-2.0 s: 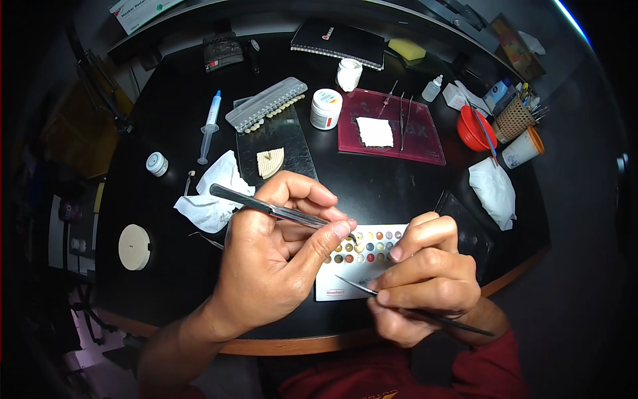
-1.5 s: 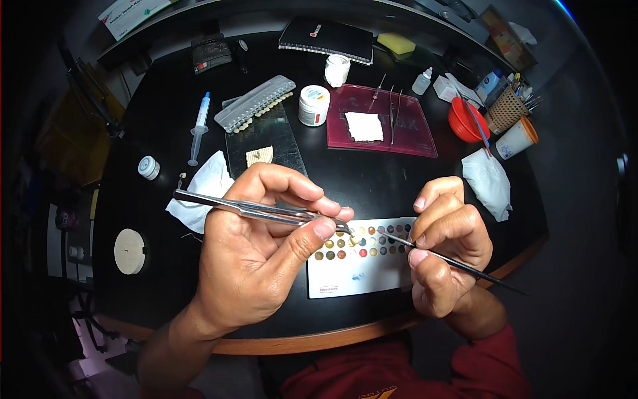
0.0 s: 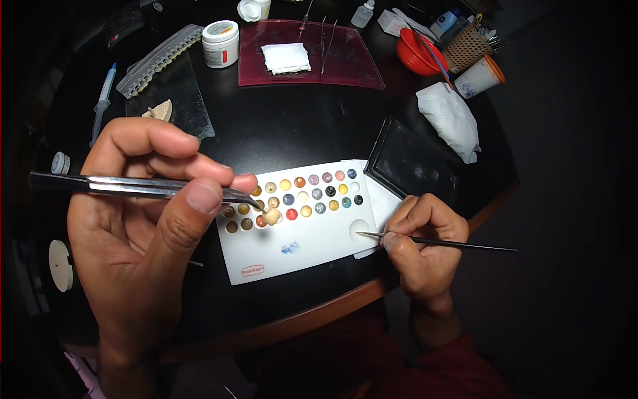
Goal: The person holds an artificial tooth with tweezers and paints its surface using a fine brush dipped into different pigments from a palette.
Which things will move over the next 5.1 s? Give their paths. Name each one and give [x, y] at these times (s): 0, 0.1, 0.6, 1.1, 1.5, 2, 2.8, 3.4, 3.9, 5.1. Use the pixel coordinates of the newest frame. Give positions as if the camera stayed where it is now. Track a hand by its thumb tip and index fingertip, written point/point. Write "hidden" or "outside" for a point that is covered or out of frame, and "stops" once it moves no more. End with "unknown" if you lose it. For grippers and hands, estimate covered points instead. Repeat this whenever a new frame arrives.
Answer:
metal tweezers: [145, 188] [138, 187] [138, 195] [141, 230] [139, 229] [137, 225] [133, 219] [132, 217] [149, 169] [130, 179]
artificial tooth: [272, 216] [268, 218] [254, 223] [248, 210] [249, 211] [250, 216] [250, 224] [251, 223] [258, 210] [250, 210]
fine black paintbrush: [437, 242] [435, 242] [384, 283] [360, 287] [359, 286] [356, 289] [352, 290] [353, 293] [349, 292] [356, 291]
left hand: [208, 176]/[185, 142] [204, 176]/[187, 145] [224, 195]/[198, 155] [241, 217]/[212, 176] [237, 217]/[212, 176] unknown
right hand: [388, 233]/[401, 237] [384, 234]/[397, 236] [336, 264]/[353, 257] [313, 257]/[326, 256] [312, 257]/[321, 257] [308, 259]/[316, 259] [307, 261]/[313, 257] [309, 265]/[314, 263] [308, 264]/[311, 256] [319, 262]/[326, 256]

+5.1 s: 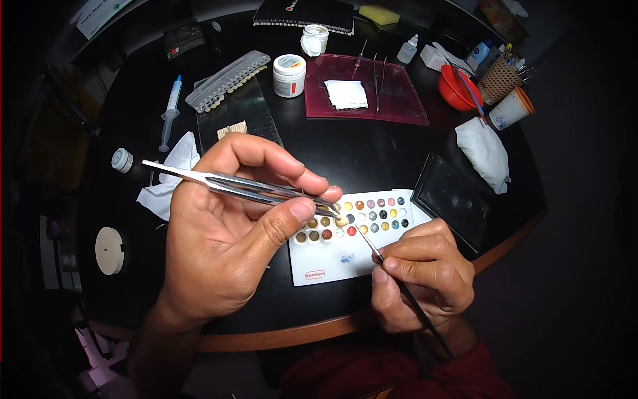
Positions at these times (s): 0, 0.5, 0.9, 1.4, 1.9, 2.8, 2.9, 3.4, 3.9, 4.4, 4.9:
fine black paintbrush: [403, 289] [397, 292] [398, 291] [403, 291] [400, 292] [396, 293] [395, 292] [391, 292] [391, 293] stops
left hand: [307, 201]/[289, 167] [310, 204]/[291, 170] [312, 203]/[293, 169] [303, 190]/[290, 159] [303, 191]/[289, 159] [310, 202]/[292, 175] stops

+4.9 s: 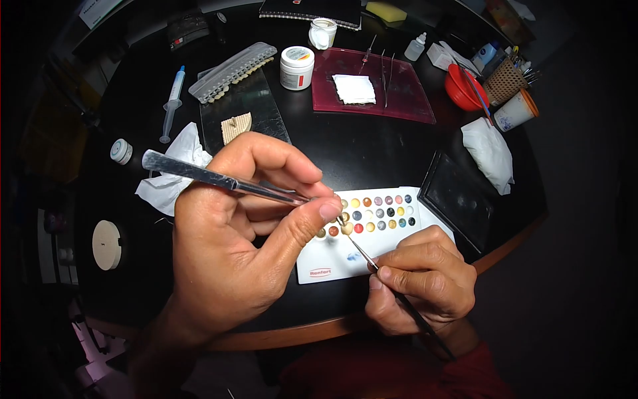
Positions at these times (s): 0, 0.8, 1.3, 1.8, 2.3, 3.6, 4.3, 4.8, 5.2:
metal tweezers: [246, 188] [257, 179] [258, 179] [259, 176] [233, 147] [246, 153] [259, 172] stops
artificial tooth: [347, 228] [354, 230] [355, 229] [356, 233] [326, 180] [342, 196] [357, 223] stops
fine black paintbrush: [400, 297] [411, 294] [410, 293] [412, 294] [433, 296] [427, 293] [412, 293] stops
left hand: [323, 203]/[307, 171] [321, 195]/[305, 157] [322, 194]/[303, 156] [314, 186]/[300, 152] [274, 142]/[267, 131] [284, 148]/[277, 132] [318, 183]/[305, 158] stops
right hand: [370, 275]/[380, 272] [378, 270]/[391, 267] [380, 271]/[393, 268] [384, 273]/[397, 269] [400, 260]/[417, 259] [395, 263]/[410, 259] [380, 266]/[390, 264] stops

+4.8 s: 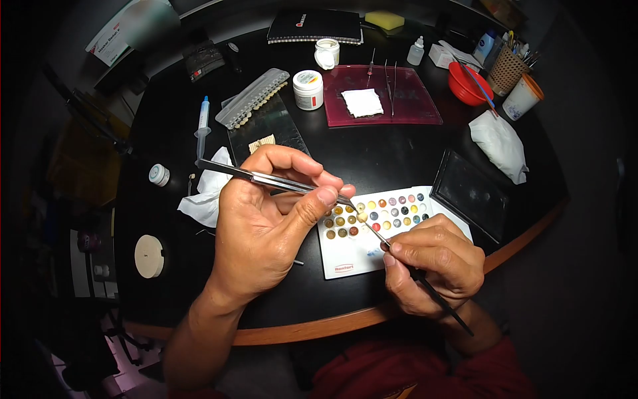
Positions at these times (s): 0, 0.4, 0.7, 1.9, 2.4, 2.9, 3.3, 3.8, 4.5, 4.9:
metal tweezers: [281, 183] [281, 183] [281, 183] [279, 186] [278, 186] [278, 186] [278, 185] [296, 192] [287, 193] [292, 195]
fine black paintbrush: [419, 277] [419, 278] [417, 277] [416, 277] [414, 276] [412, 280] [481, 255] [512, 256] [424, 140] [410, 144]
right hand: [390, 254]/[394, 249] [390, 257]/[394, 252] [390, 256]/[394, 251] [390, 256]/[395, 251] [388, 255]/[390, 249] [384, 261]/[387, 256] [451, 237]/[460, 228] [479, 241]/[483, 248] [403, 160]/[394, 168] [387, 172]/[380, 181]

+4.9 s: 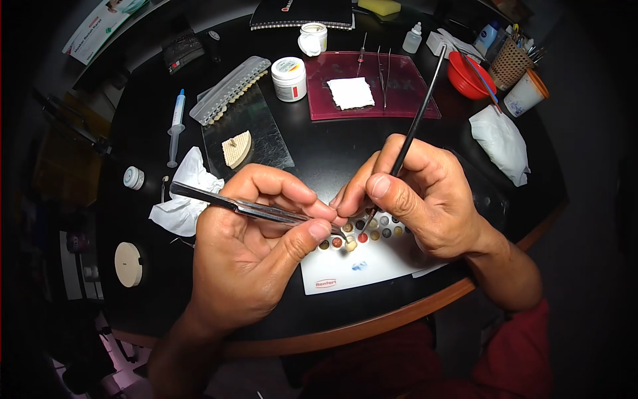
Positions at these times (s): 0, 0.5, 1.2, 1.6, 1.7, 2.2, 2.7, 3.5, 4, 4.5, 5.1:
metal tweezers: [259, 210] [260, 212] [258, 209] [255, 207] [238, 192] [228, 181] [228, 181] [262, 199] [266, 228] [297, 210] [323, 204]
artificial tooth: [351, 245] [352, 253] [350, 257] [348, 251] [333, 235] [326, 220] [331, 216] [354, 224] hidden hidden [380, 201]
fine black paintbrush: [406, 148] [402, 150] [400, 153] [406, 155] [454, 142] [497, 252] [496, 219] [424, 184] [403, 209] [407, 200] [536, 211]
left hand: [320, 224]/[303, 193] [323, 227]/[303, 194] [324, 227]/[303, 195] [314, 218]/[296, 189] [296, 198]/[280, 176] [274, 176]/[264, 159] [272, 177]/[264, 159] [298, 196]/[283, 190] [329, 229]/[311, 204] [263, 329]/[222, 147] [287, 223]/[322, 180]
right hand: [374, 183]/[366, 193] [367, 197]/[363, 205] [359, 205]/[358, 212] [372, 197]/[366, 204] [413, 167]/[403, 174] [469, 226]/[468, 218] [468, 195]/[459, 179] [356, 203]/[348, 176] [351, 225]/[349, 205] [375, 210]/[372, 199] [470, 252]/[470, 162]

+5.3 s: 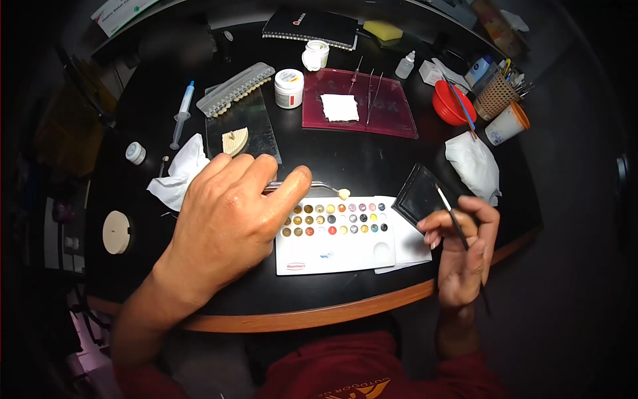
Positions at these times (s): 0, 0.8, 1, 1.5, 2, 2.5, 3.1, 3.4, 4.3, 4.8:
metal tweezers: [279, 185] [274, 222] [280, 227] [281, 228] [289, 229] [270, 196] [256, 199] [259, 197] [253, 192] [251, 191]
artificial tooth: [344, 194] [328, 251] [329, 254] [330, 255] [329, 253] [324, 249] [315, 231] [307, 226] stops
fine black paintbrush: [466, 244] [436, 274] [436, 274] [436, 272] [440, 275] hidden hidden hidden hidden hidden
left hand: [255, 204]/[296, 174] [290, 236]/[294, 224] [290, 241]/[299, 227] [286, 241]/[303, 227] [294, 238]/[304, 227] [287, 228]/[299, 217] [284, 223]/[294, 207] [283, 218]/[287, 203] stops
right hand: [481, 239]/[450, 203] [409, 264]/[406, 260] [408, 265]/[406, 262] [409, 264]/[407, 262] [413, 266]/[410, 263] unknown

